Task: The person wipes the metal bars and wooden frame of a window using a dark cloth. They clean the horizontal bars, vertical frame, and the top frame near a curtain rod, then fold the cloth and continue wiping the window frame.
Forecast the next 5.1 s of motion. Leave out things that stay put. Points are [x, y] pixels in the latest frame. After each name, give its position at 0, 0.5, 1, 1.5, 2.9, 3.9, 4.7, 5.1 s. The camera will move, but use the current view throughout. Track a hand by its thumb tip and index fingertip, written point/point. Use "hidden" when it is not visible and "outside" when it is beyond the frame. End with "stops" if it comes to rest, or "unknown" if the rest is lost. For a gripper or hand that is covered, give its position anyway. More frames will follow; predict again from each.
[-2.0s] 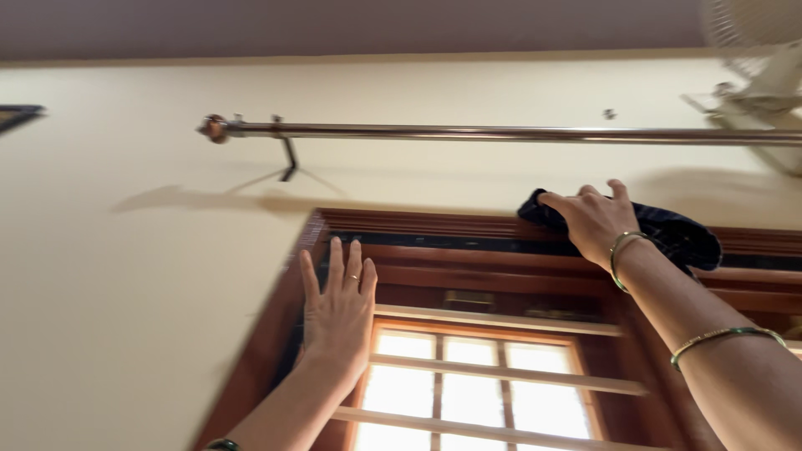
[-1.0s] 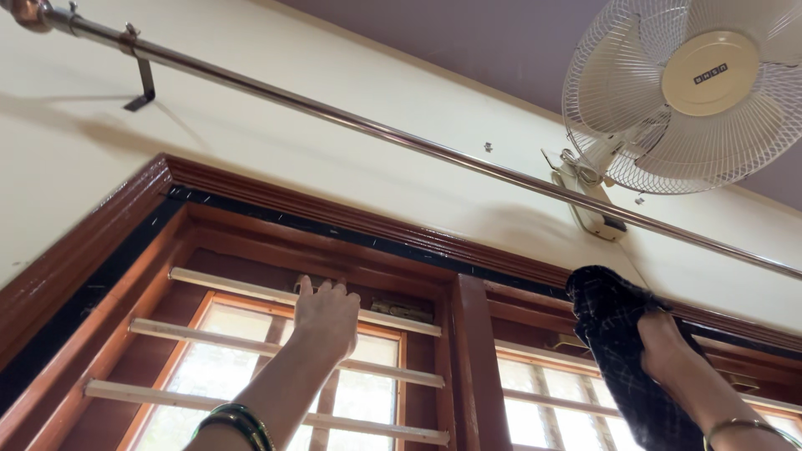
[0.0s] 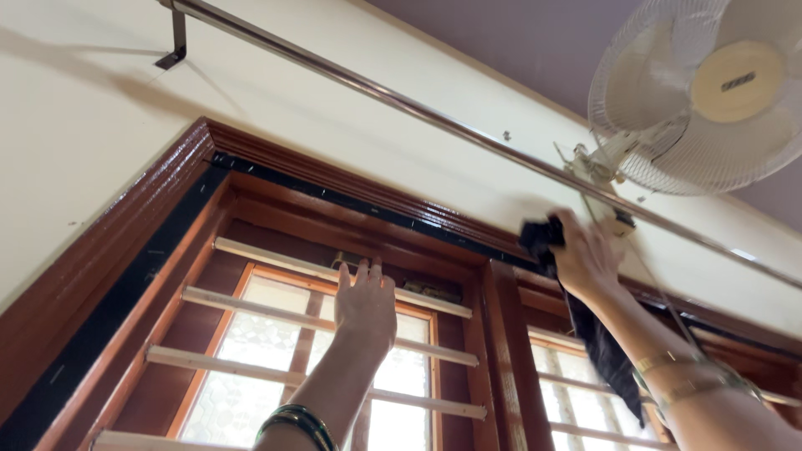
dark plaid cloth: [586, 319] [549, 264] [623, 345] [586, 330] [260, 263] outside hidden hidden
left hand: [378, 314]/[387, 274] [349, 297]/[356, 273] [338, 301]/[343, 270] [304, 287]/[327, 247] [218, 324]/[117, 187] outside unknown
right hand: [552, 247]/[555, 222] [502, 244]/[478, 212] [621, 287]/[605, 261] [563, 251]/[551, 228] [222, 182]/[194, 171] outside outside unknown

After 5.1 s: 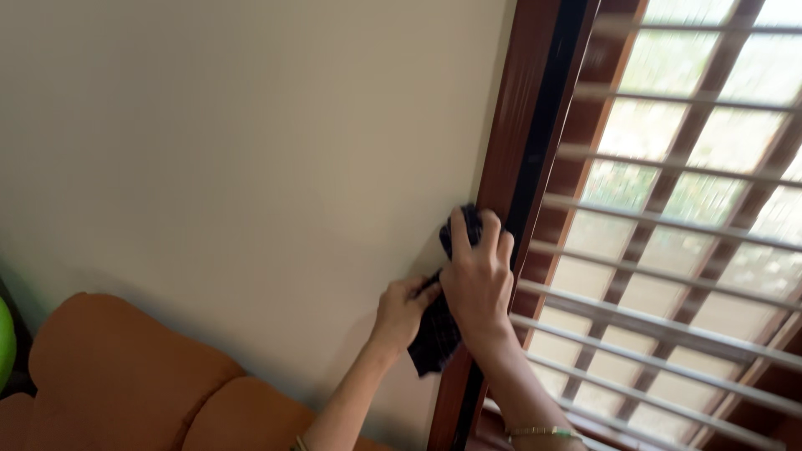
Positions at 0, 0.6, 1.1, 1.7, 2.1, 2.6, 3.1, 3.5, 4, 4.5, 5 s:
dark plaid cloth: [439, 319] outside [470, 382] outside outside outside outside outside outside outside outside
left hand: [444, 278]/[450, 292] [416, 438]/[419, 426] [423, 437]/[427, 430] [437, 438]/[437, 432] [431, 428]/[433, 430] [436, 449]/[433, 444] outside outside outside outside outside
right hand: [471, 254]/[458, 209] [447, 450]/[427, 416] [469, 409]/[448, 377] outside outside outside/[430, 444] outside outside outside outside outside

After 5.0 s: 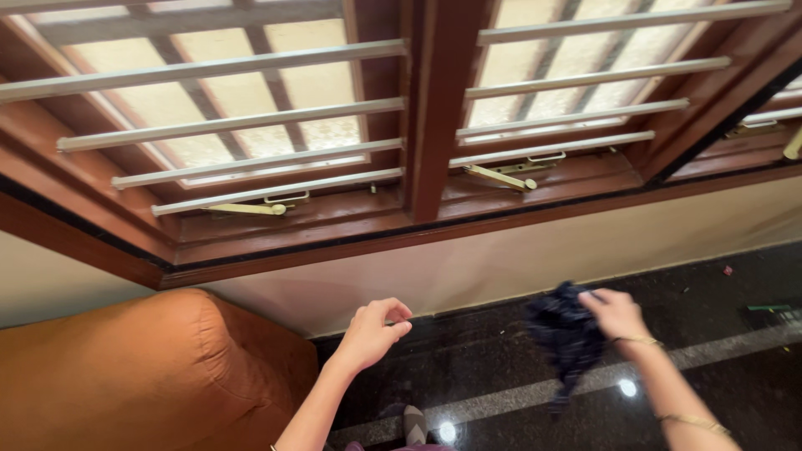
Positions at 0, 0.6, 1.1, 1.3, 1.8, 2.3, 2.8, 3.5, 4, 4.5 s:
dark plaid cloth: [565, 333] [456, 359] [437, 408] [451, 381] [514, 353] [555, 306] [547, 311] [543, 271] [552, 202] outside
left hand: [416, 320]/[415, 310] [424, 366]/[405, 301] [395, 369]/[398, 366] [397, 358]/[400, 345] [459, 315]/[453, 319] [532, 275]/[521, 283] [486, 246]/[508, 287] [541, 264]/[513, 259] [542, 187]/[551, 168] [667, 12]/outside
right hand: [570, 285]/[576, 285] [486, 314]/[457, 319] [487, 392]/[470, 379] [495, 388]/[482, 374] [575, 336]/[559, 292] [602, 314]/[596, 268] [614, 256]/[584, 260] [557, 264]/[561, 226] [552, 232]/[580, 174] outside

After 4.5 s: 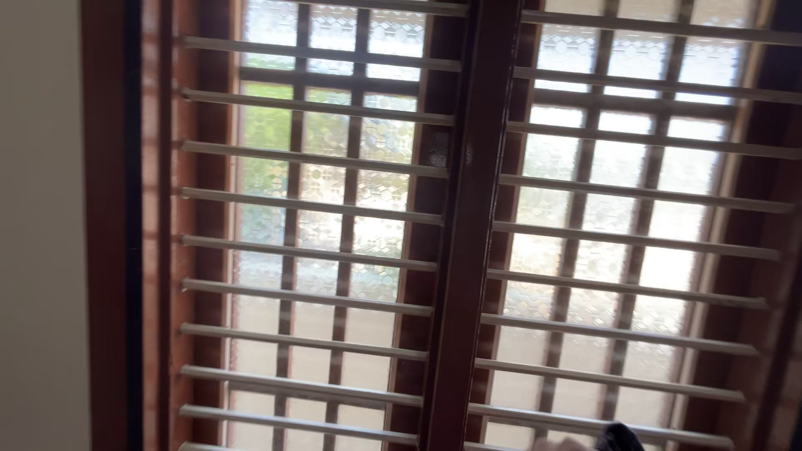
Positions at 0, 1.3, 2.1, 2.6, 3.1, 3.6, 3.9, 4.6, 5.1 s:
dark plaid cloth: [618, 438] [541, 33] outside [512, 49] [452, 159] [454, 264] [467, 246] [445, 425] outside
left hand: outside [494, 6]/outside outside [488, 75]/outside [467, 208]/[426, 90] [450, 309]/[408, 191] [446, 274]/[427, 227] outside/[386, 439] outside
right hand: [614, 414]/[656, 362] outside outside outside [490, 180]/[444, 154] [439, 301]/[422, 270] [474, 262]/[438, 237] [454, 445]/[417, 431] outside

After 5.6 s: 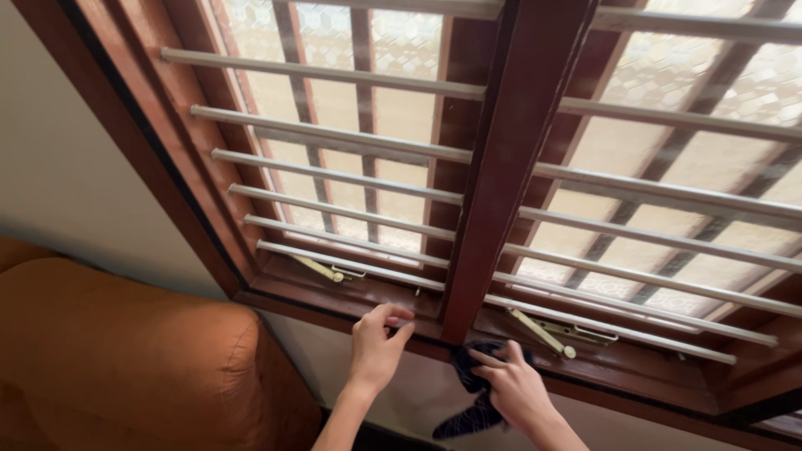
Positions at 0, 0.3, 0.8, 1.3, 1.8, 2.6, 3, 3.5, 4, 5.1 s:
dark plaid cloth: [476, 388] [595, 320] hidden hidden hidden hidden hidden hidden hidden hidden
left hand: [414, 318]/[413, 309] [436, 233]/[435, 230] unknown
right hand: [497, 387]/[465, 364] [623, 310]/[606, 275] unknown

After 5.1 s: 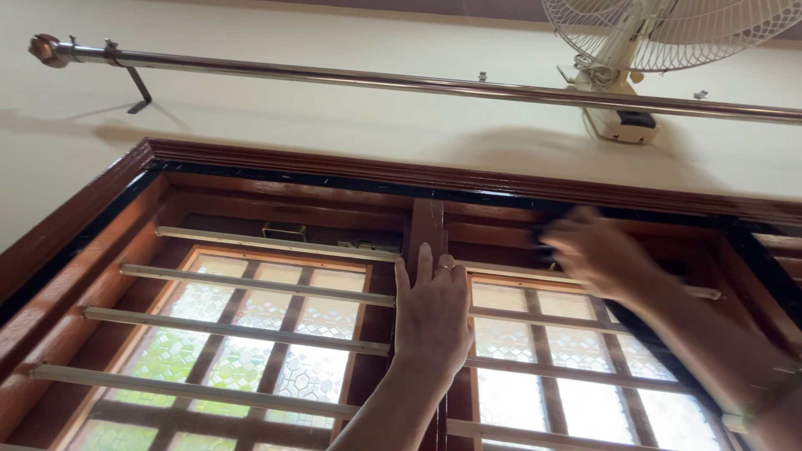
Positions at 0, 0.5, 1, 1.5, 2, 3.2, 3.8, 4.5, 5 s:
dark plaid cloth: [639, 328] [590, 330] [664, 361] [565, 345] [563, 347] [529, 347] [560, 355] [657, 380] [583, 366]
left hand: [461, 324]/[451, 269] [454, 331]/[452, 268] [445, 322]/[448, 278] [445, 326]/[445, 284] [445, 324]/[445, 289] [441, 327]/[444, 293] [440, 322]/[444, 292] [447, 325]/[444, 299] [448, 322]/[448, 295]
right hand: [556, 264]/[545, 243] [553, 258]/[543, 245] [614, 283]/[592, 264] [551, 294]/[544, 291] [537, 287]/[527, 273] [534, 264]/[536, 265] [534, 284]/[529, 287] [591, 318]/[560, 270] [572, 296]/[565, 295]

